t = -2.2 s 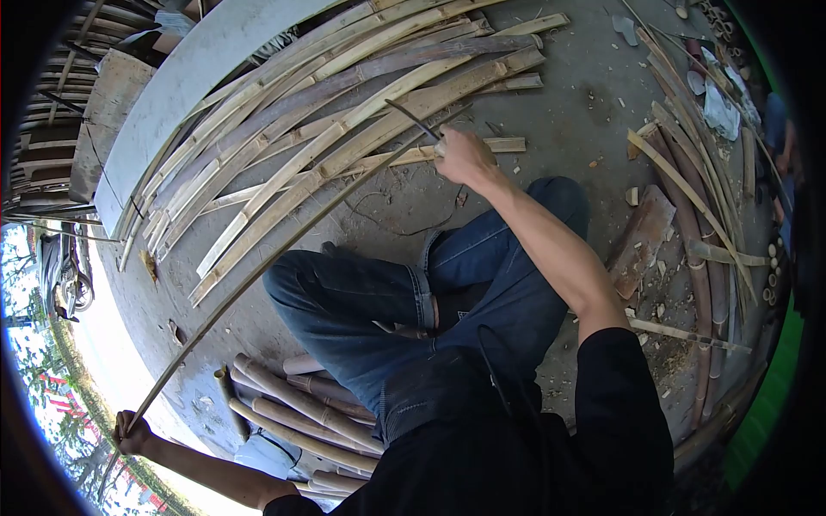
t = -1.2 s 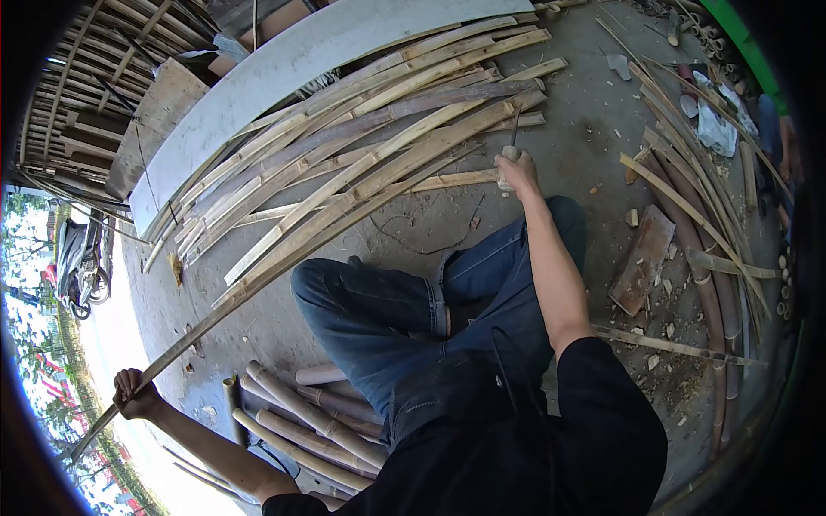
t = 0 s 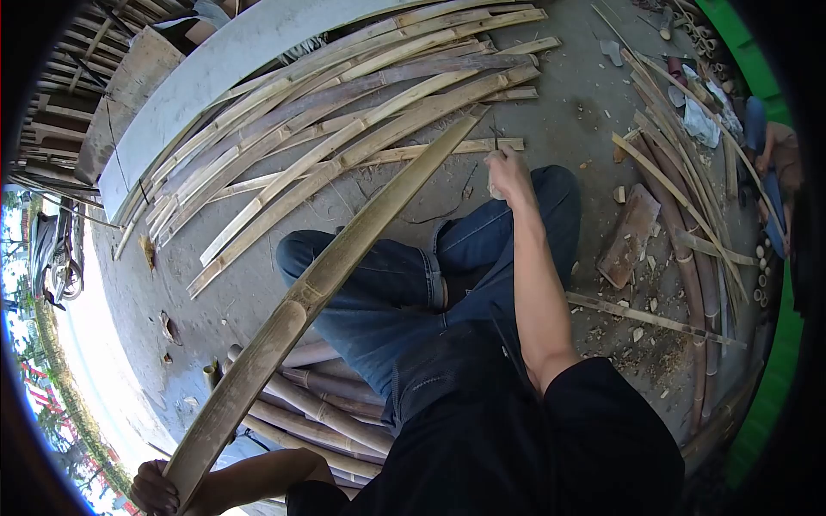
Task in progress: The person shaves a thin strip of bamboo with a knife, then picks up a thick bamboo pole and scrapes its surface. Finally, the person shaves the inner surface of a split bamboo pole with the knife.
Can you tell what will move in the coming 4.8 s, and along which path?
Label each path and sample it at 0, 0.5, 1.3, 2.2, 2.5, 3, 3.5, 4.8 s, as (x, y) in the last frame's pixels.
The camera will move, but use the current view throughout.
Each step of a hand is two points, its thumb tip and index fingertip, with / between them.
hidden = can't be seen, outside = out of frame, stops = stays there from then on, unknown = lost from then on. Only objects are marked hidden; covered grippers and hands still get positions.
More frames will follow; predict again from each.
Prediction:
long split bamboo slat: (314, 286) (312, 288) (285, 278) (285, 283) (290, 292) stops
curved knife with wooden handle: (496, 144) (454, 193) (479, 153) (437, 170) (461, 152) (452, 144) (441, 163) (428, 171)
left hand: outside/(157, 512) outside/(160, 515) (126, 465)/(137, 469) (128, 465)/(139, 470) (126, 482)/(143, 491) (134, 498)/(148, 503) (138, 499)/(150, 504) (145, 490)/(155, 495)
right hand: (491, 157)/(504, 144) (443, 240)/(460, 202) (470, 170)/(471, 168) (442, 171)/(449, 186) (461, 187)/(471, 154) (480, 182)/(473, 152) (481, 196)/(471, 163) (458, 198)/(451, 164)

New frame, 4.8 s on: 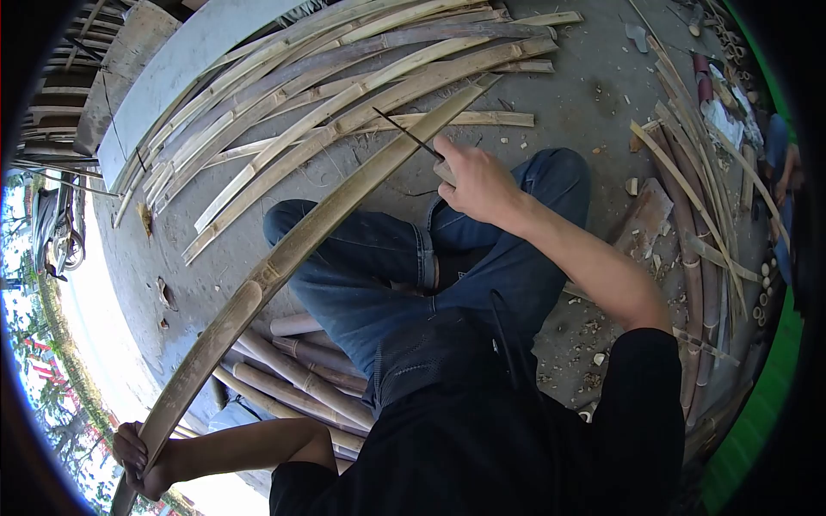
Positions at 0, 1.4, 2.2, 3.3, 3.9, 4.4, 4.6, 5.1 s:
long split bamboo slat: (277, 267) (261, 242) (257, 231) (257, 236) (242, 235) (259, 186) (264, 182) (266, 189)
curved knife with wooden handle: (422, 144) (450, 135) (443, 123) (459, 97) (482, 96) (385, 193) (481, 146) (450, 108)
left hand: (131, 470)/(140, 473) (102, 424)/(113, 429) (106, 389)/(102, 386) (120, 372)/(129, 375) (112, 352)/(122, 363) (92, 305)/(99, 309) (93, 303)/(101, 303) (96, 323)/(105, 333)
right hand: (453, 177)/(448, 139) (457, 141)/(453, 162) (449, 127)/(449, 149) (461, 95)/(451, 113) (482, 95)/(473, 108) (386, 201)/(393, 215) (476, 150)/(473, 163) (451, 142)/(469, 121)

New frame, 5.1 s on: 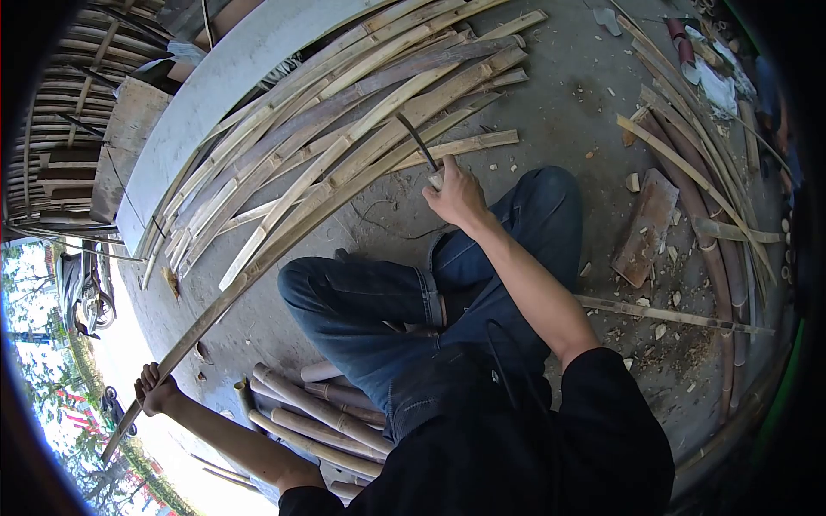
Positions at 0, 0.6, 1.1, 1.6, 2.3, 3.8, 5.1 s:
long split bamboo slat: (274, 253) (298, 268) (284, 261) (245, 240) (271, 283) (249, 319) (278, 342)
curved knife with wooden handle: (425, 152) (500, 118) (481, 110) (451, 168) (419, 174) (444, 140) (439, 212)
left hand: (134, 383)/(144, 391) (173, 378)/(181, 384) (159, 371)/(167, 377) (83, 381)/(97, 377) (135, 414)/(149, 412) (146, 411)/(157, 404) (168, 453)/(199, 448)
right hand: (431, 186)/(446, 161) (494, 145)/(503, 133) (480, 137)/(496, 119) (443, 203)/(455, 188) (428, 217)/(443, 183) (458, 189)/(467, 161) (471, 266)/(471, 222)

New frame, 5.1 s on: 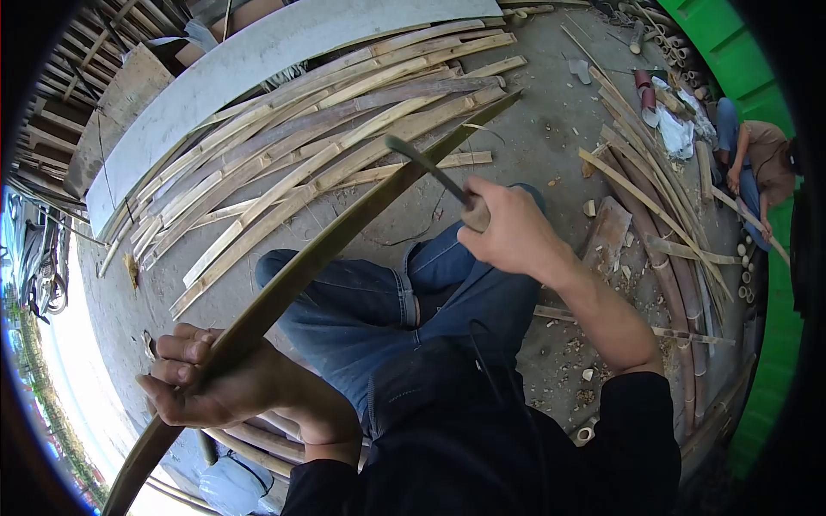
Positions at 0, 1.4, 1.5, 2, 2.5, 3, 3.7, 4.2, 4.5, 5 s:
long split bamboo slat: (316, 254) (320, 239) (320, 250) (347, 221) (359, 206) (314, 194) (303, 230) (307, 249) (303, 235) (298, 257)
curved knife with wooden handle: (448, 183) (442, 220) (466, 165) (516, 167) (496, 170) (490, 116) (473, 108) (474, 113) (315, 215) (381, 183)
left hand: (144, 385)/(188, 381) (120, 398)/(156, 389) (125, 409)/(162, 402) (151, 394)/(171, 384) (158, 393)/(185, 382) (125, 328)/(146, 328) (132, 338)/(145, 341) (107, 362)/(121, 371) (123, 346)/(131, 344) (139, 354)/(144, 356)
right hand: (472, 226)/(471, 195) (462, 254)/(474, 225) (467, 208)/(477, 188) (510, 198)/(518, 188) (483, 208)/(496, 196) (484, 148)/(496, 141) (481, 131)/(488, 121) (475, 134)/(484, 124) (345, 242)/(348, 212) (412, 194)/(411, 177)

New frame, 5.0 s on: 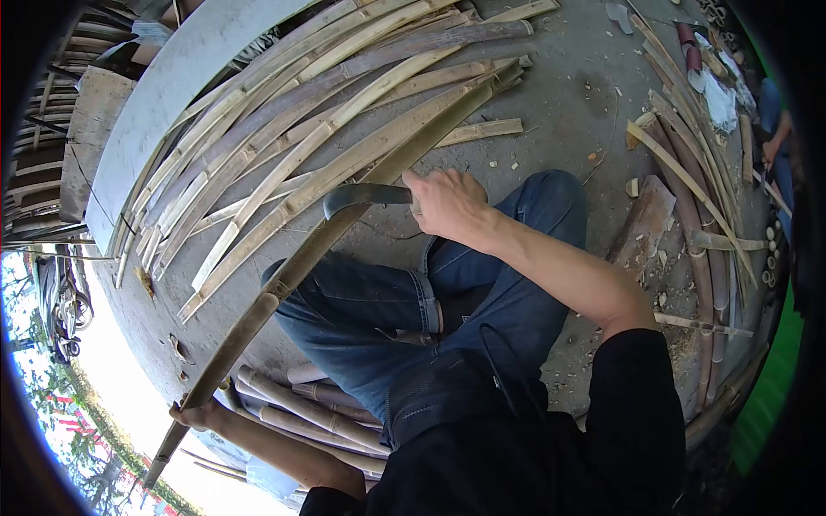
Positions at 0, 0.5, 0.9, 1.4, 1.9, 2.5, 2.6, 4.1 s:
long split bamboo slat: (305, 258) (318, 276) (314, 289) (286, 239) (289, 247) (273, 239) (271, 243) (310, 275)
curved knife with wooden handle: (383, 195) (546, 78) (549, 111) (540, 131) (375, 214) (416, 158) (408, 178) (561, 108)
left hand: (169, 402)/(174, 400) (152, 433)/(163, 433) (159, 444)/(172, 446) (163, 386)/(175, 383) (176, 360)/(186, 354) (176, 320)/(189, 310) (174, 325)/(189, 316) (196, 408)/(211, 402)
right hand: (426, 207)/(423, 183) (544, 100)/(553, 86) (556, 136)/(561, 130) (519, 171)/(527, 153) (403, 240)/(409, 214) (438, 194)/(445, 168) (430, 213)/(436, 186) (561, 139)/(574, 124)

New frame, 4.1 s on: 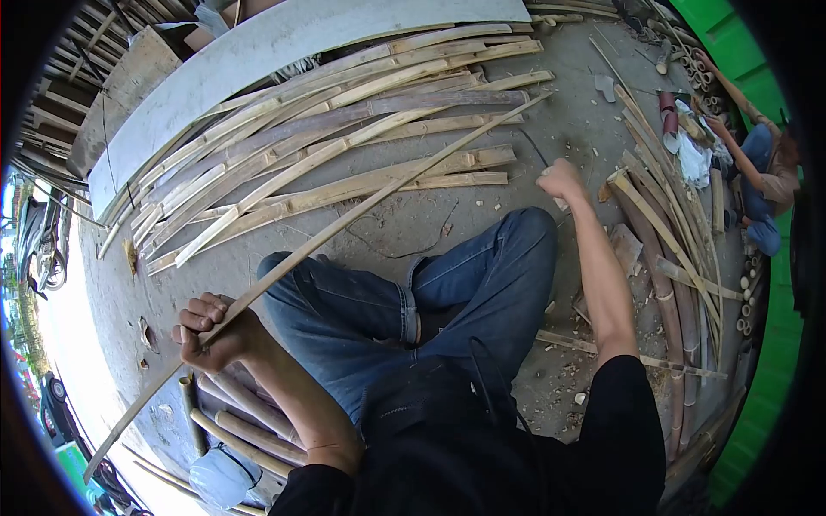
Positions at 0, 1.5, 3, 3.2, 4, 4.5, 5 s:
long split bamboo slat: (329, 232) (321, 240) (305, 257) (291, 251) (304, 284) (309, 289) (311, 277)
curved knife with wooden handle: (539, 155) (424, 187) (454, 172) (508, 160) (430, 166) (395, 214) (386, 221)
left hand: (181, 331)/(200, 328) (193, 328)/(211, 329) (176, 328)/(202, 330) (140, 349)/(171, 329) (165, 368)/(194, 362) (170, 382)/(210, 374) (180, 363)/(213, 352)
right hand: (537, 178)/(550, 169) (431, 178)/(428, 213) (459, 162)/(454, 188) (490, 202)/(504, 180) (443, 217)/(461, 191) (431, 252)/(434, 216) (437, 261)/(428, 217)

